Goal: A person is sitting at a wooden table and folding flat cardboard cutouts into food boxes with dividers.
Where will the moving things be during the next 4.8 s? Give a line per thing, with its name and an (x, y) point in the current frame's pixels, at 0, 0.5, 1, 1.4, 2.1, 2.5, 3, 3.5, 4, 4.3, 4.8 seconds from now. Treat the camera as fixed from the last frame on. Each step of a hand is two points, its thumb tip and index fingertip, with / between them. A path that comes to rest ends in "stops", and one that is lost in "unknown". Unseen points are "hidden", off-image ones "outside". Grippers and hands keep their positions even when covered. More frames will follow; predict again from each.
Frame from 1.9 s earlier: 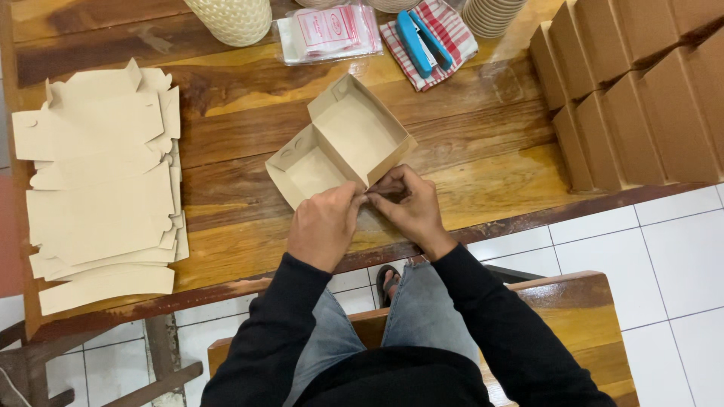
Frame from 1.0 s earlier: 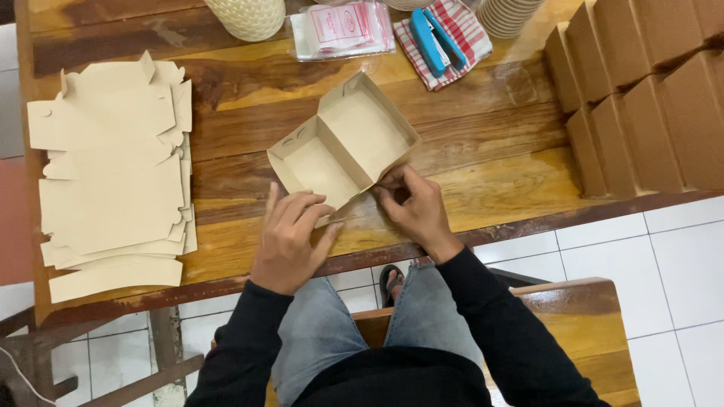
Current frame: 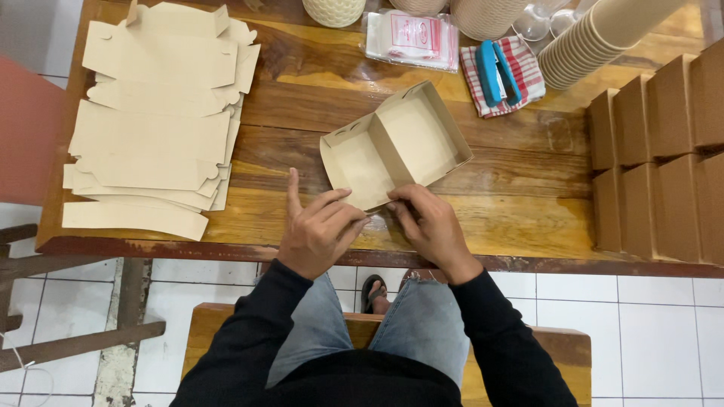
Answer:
left hand: (366, 217)/(363, 219) (363, 210)/(363, 215) (364, 210)/(364, 213) (365, 206)/(360, 211) (361, 193)/(356, 186) (366, 190)/(354, 184) (365, 190)/(361, 184) (361, 191)/(362, 188) (359, 193)/(337, 169) (361, 194)/(324, 158) (365, 192)/(331, 157)
right hand: (395, 204)/(388, 200) (399, 194)/(389, 181) (419, 190)/(412, 173) (395, 182)/(385, 159) (387, 175)/(377, 163) (388, 178)/(378, 162) (383, 179)/(374, 165) (380, 185)/(365, 184) (373, 185)/(367, 173) (376, 181)/(371, 169) (374, 182)/(371, 168)

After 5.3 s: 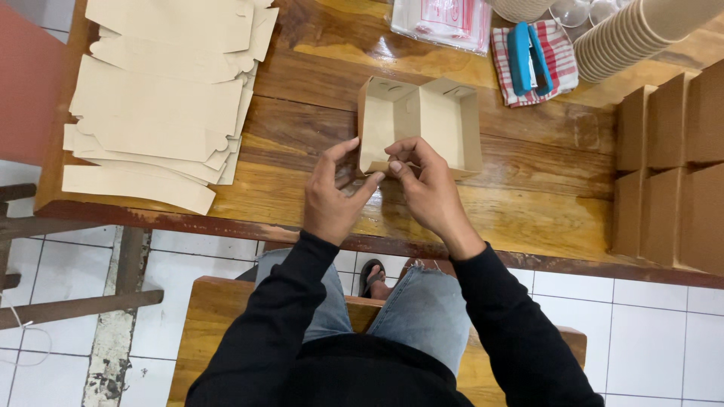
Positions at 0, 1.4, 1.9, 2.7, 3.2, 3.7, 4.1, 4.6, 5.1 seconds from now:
brown cardboard clamshell food box: (419, 127) (421, 124) (422, 117) (423, 133) (427, 140) (422, 127) stops
left hand: (381, 175)/(352, 140) (376, 176)/(349, 144) (380, 178)/(355, 151) (393, 204)/(383, 198) (397, 194)/(381, 165) (367, 167)/(370, 119) (370, 163)/(363, 98) (389, 152)/(364, 75) (406, 116)/(341, 52)
right hand: (395, 162)/(389, 150) (397, 166)/(398, 158) (396, 167)/(390, 154) (409, 201)/(398, 185) (416, 204)/(410, 203) (435, 185)/(462, 185) (449, 177)/(460, 191) (443, 162)/(460, 183) (449, 156)/(458, 181)

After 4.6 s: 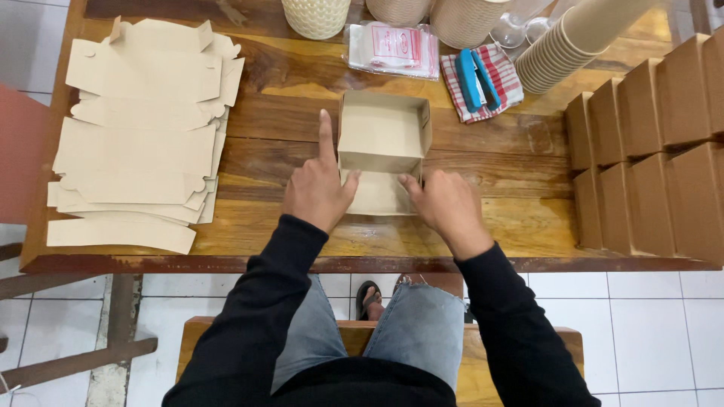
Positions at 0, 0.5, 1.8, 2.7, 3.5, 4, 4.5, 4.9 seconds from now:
brown cardboard clamshell food box: (382, 153) (382, 154) (374, 169) (364, 177) (366, 184) (365, 176) (366, 173) (366, 169)
left hand: (355, 179)/(323, 114) (365, 145)/(302, 96) (336, 179)/(326, 141) (331, 194)/(332, 163) (335, 202)/(332, 175) (339, 206)/(333, 178) (339, 204)/(335, 177) (342, 209)/(337, 180)
right hand: (407, 182)/(428, 200) (411, 176)/(424, 198) (410, 201)/(442, 153) (396, 171)/(410, 151) (396, 174)/(404, 153) (385, 195)/(393, 170) (351, 217)/(357, 199) (348, 213)/(352, 204)

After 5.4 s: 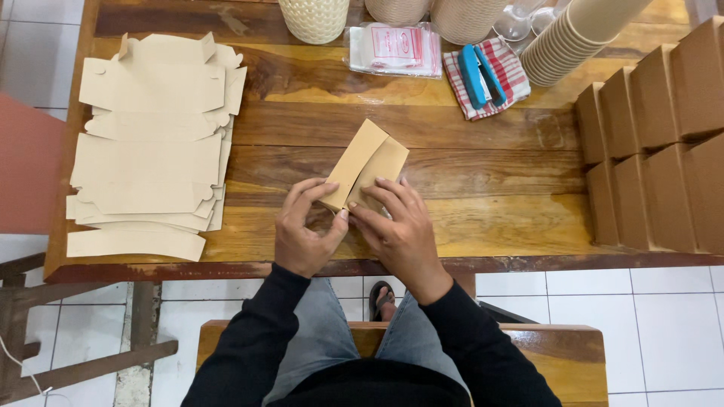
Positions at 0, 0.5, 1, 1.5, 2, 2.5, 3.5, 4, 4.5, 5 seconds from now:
brown cardboard clamshell food box: (363, 170) (359, 169) (374, 203) (377, 206) (375, 179) (373, 184) (375, 186) (375, 186) (541, 146) (575, 123)
left hand: (344, 213)/(337, 184) (339, 213)/(331, 184) (368, 255)/(359, 191) (352, 232)/(352, 191) (349, 207)/(356, 184) (350, 214)/(364, 198) (367, 191)/(355, 154) (362, 203)/(331, 144) (350, 215)/(338, 175) (354, 214)/(343, 182)
right hand: (351, 216)/(350, 210) (364, 226)/(356, 199) (398, 236)/(406, 153) (412, 227)/(405, 180) (399, 216)/(407, 186) (397, 219)/(388, 196) (396, 207)/(392, 166) (407, 223)/(400, 176) (519, 182)/(546, 168) (550, 152)/(570, 144)

